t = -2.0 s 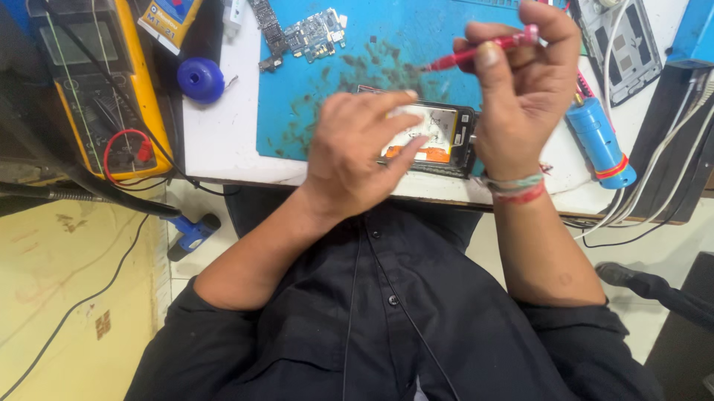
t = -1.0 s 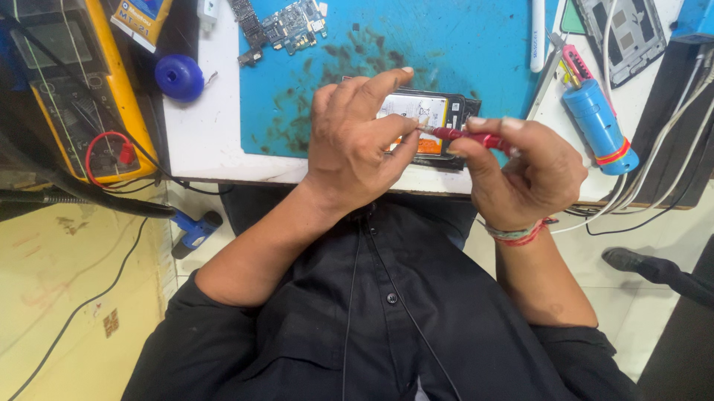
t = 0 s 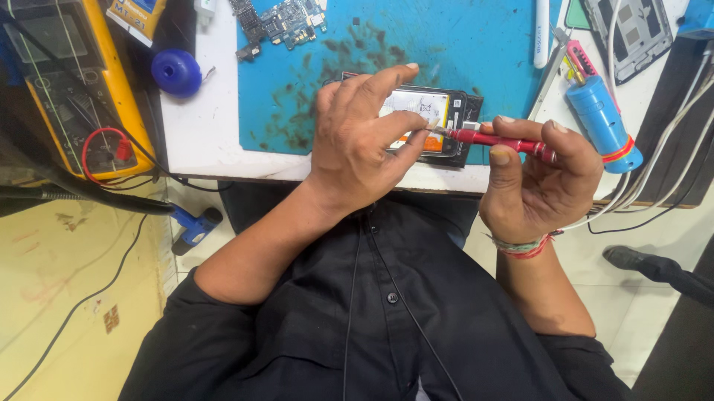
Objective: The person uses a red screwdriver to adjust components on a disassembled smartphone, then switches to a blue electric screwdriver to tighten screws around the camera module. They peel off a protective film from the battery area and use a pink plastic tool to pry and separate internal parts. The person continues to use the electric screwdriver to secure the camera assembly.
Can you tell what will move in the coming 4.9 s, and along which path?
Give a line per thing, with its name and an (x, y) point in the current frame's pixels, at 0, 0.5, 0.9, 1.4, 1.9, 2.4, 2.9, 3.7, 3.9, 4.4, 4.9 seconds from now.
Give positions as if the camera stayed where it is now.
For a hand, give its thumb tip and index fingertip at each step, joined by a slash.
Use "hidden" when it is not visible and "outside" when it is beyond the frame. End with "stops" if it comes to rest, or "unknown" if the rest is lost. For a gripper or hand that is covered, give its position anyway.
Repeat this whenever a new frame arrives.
red precision screwdriver: (493, 140) (488, 139) (488, 136) (489, 140) (496, 141) (487, 159) (486, 159) (463, 162) (460, 162) (459, 161) (451, 159)
left hand: (421, 135)/(419, 125) (421, 136)/(421, 125) (423, 134)/(421, 125) (422, 138)/(425, 123) (429, 156)/(426, 109) (421, 166)/(425, 135) stops
right hand: (500, 149)/(552, 126) (492, 146)/(541, 127) (492, 145)/(531, 118) (489, 146)/(534, 120) (500, 153)/(546, 123) (489, 158)/(513, 135) (488, 156)/(509, 136) (469, 178)/(488, 175) (478, 180)/(492, 178) (461, 181)/(508, 193) (460, 178)/(480, 179)

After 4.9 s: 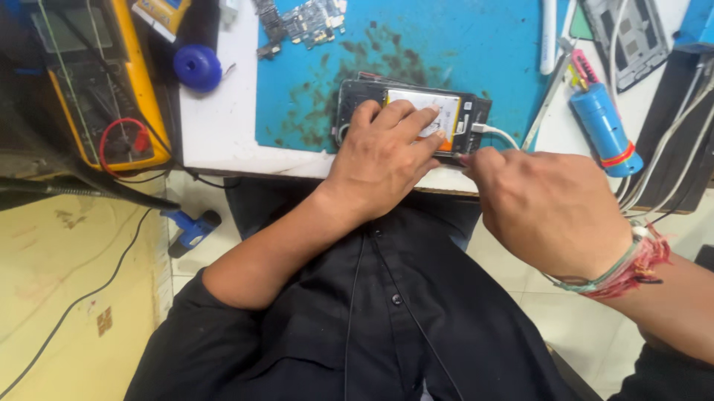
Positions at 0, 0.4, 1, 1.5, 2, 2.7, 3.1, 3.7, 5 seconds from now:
red precision screwdriver: (464, 159) (463, 156) (476, 161) (472, 155) (465, 157) (534, 23) stops
blue electric rotary tool: (604, 127) (604, 127) (604, 127) (604, 127) (604, 127) (606, 114) (617, 130) (527, 200) (450, 184)
opened smartphone with exposed battery: (406, 119) (406, 117) (410, 119) (405, 117) (409, 120) (413, 123) (416, 122) stops
left hand: (435, 167)/(439, 137) (433, 163)/(438, 134) (438, 167)/(442, 136) (434, 165)/(437, 135) (438, 166)/(442, 136) (415, 162)/(415, 119) (400, 164)/(375, 58) (393, 151)/(354, 79) (391, 152)/(366, 87)
right hand: (474, 177)/(493, 178) (476, 173)/(520, 184) (476, 179)/(517, 192) (483, 167)/(501, 165) (474, 169)/(515, 184) (573, 115)/(610, 81) (608, 145)/(637, 127) (550, 197)/(510, 175) (440, 197)/(452, 164)

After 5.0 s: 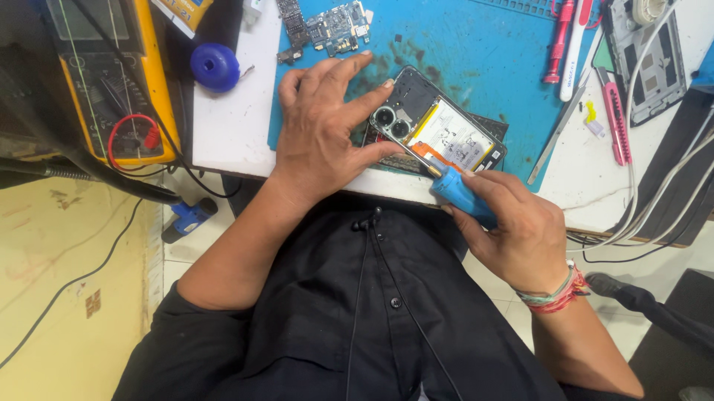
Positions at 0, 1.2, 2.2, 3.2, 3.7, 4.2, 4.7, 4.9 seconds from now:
blue electric rotary tool: (463, 196) (458, 192) (468, 200) (473, 206) (473, 208) (481, 220) (482, 228) (479, 227)
left hand: (405, 158)/(387, 88) (406, 157)/(388, 86) (409, 157)/(393, 88) (416, 169)/(393, 85) (416, 167)/(393, 82) (422, 174)/(388, 81) stops
right hand: (451, 208)/(467, 175) (445, 205)/(462, 175) (461, 214)/(474, 180) (467, 220)/(479, 187) (468, 221)/(480, 188) (478, 233)/(491, 201) (476, 239)/(492, 216) (473, 240)/(490, 214)

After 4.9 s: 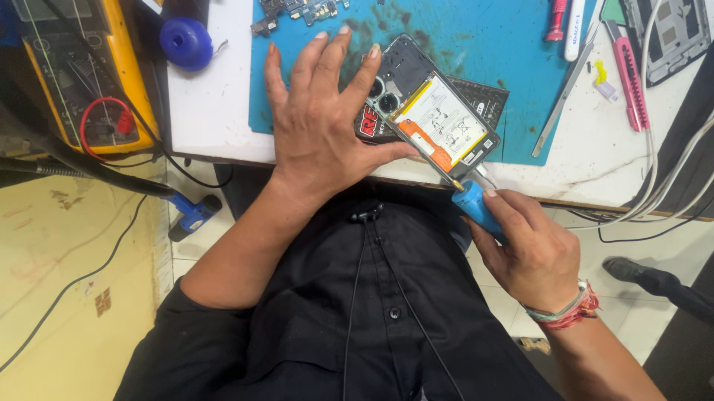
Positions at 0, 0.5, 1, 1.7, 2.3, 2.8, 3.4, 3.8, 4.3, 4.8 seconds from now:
blue electric rotary tool: (477, 207) (475, 207) (475, 211) (472, 208) (474, 207) (475, 207) (463, 194) (465, 196) (460, 195) (457, 193)
right hand: (472, 221)/(488, 193) (470, 220)/(487, 193) (470, 221)/(486, 194) (467, 221)/(482, 193) (471, 221)/(484, 193) (472, 222)/(483, 191) (461, 212)/(471, 177) (464, 214)/(474, 176) (457, 212)/(467, 176) (457, 210)/(467, 173)

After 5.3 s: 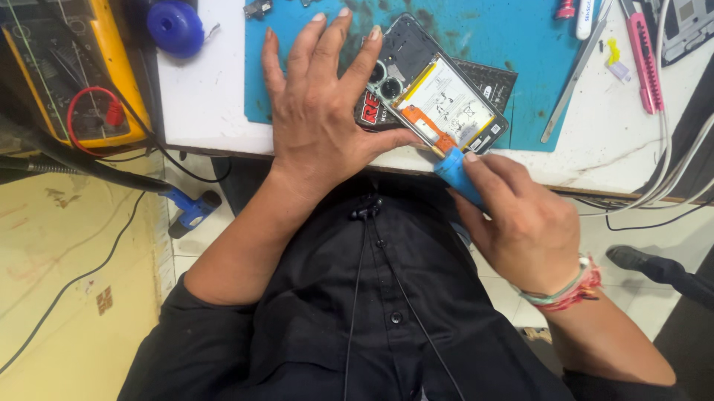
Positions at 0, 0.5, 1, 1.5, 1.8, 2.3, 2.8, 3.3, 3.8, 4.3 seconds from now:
blue electric rotary tool: (460, 177) (452, 178) (539, 201) (496, 246) (559, 225) (555, 216) (541, 193) (527, 174) (518, 152) (507, 134)
left hand: (424, 142)/(373, 37) (422, 143)/(375, 35) (419, 146)/(378, 38) (405, 214)/(412, 205) (293, 148)/(295, 160) (454, 176)/(470, 131) (453, 176)/(462, 127) (447, 176)/(471, 125) (448, 174)/(473, 123) (450, 174)/(467, 122)
right hand: (461, 195)/(471, 157) (450, 194)/(462, 158) (508, 208)/(556, 183) (483, 271)/(496, 225) (530, 235)/(565, 203) (529, 212)/(569, 196) (521, 196)/(556, 174) (510, 178)/(543, 151) (501, 162)/(531, 126) (492, 146)/(518, 108)

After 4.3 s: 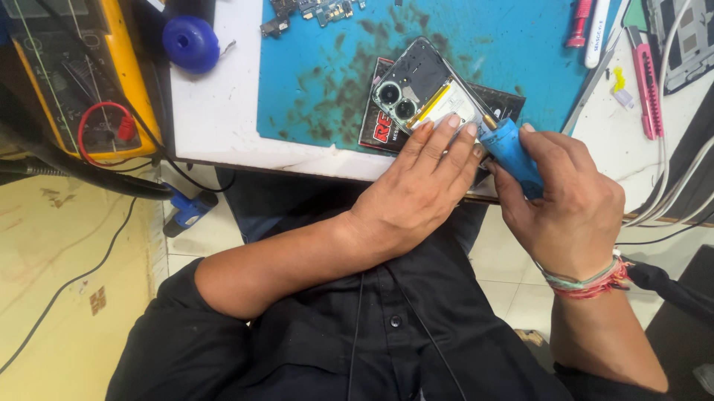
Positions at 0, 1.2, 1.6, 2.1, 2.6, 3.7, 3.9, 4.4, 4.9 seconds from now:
blue electric rotary tool: (513, 156) (503, 137) (505, 138) (503, 138) (497, 143) (507, 249) (535, 234) (677, 95) (638, 93)
opened smartphone with exposed battery: (442, 108) (439, 102) (441, 104) (439, 104) (440, 101) (460, 109) (460, 109) (456, 111) (444, 103)
left hand: (455, 192)/(473, 141) (447, 193)/(466, 147) (447, 191)/(465, 149) (449, 191)/(465, 146) (448, 191)/(463, 148) (418, 223)/(423, 214) (347, 122)/(345, 133) (423, 140)/(465, 36) (407, 188)/(395, 79)
right hand: (498, 166)/(525, 131) (487, 153)/(513, 109) (488, 153)/(515, 112) (482, 153)/(507, 111) (482, 156)/(510, 118) (484, 270)/(502, 228) (519, 254)/(543, 216) (647, 104)/(683, 78) (680, 74)/(685, 58)

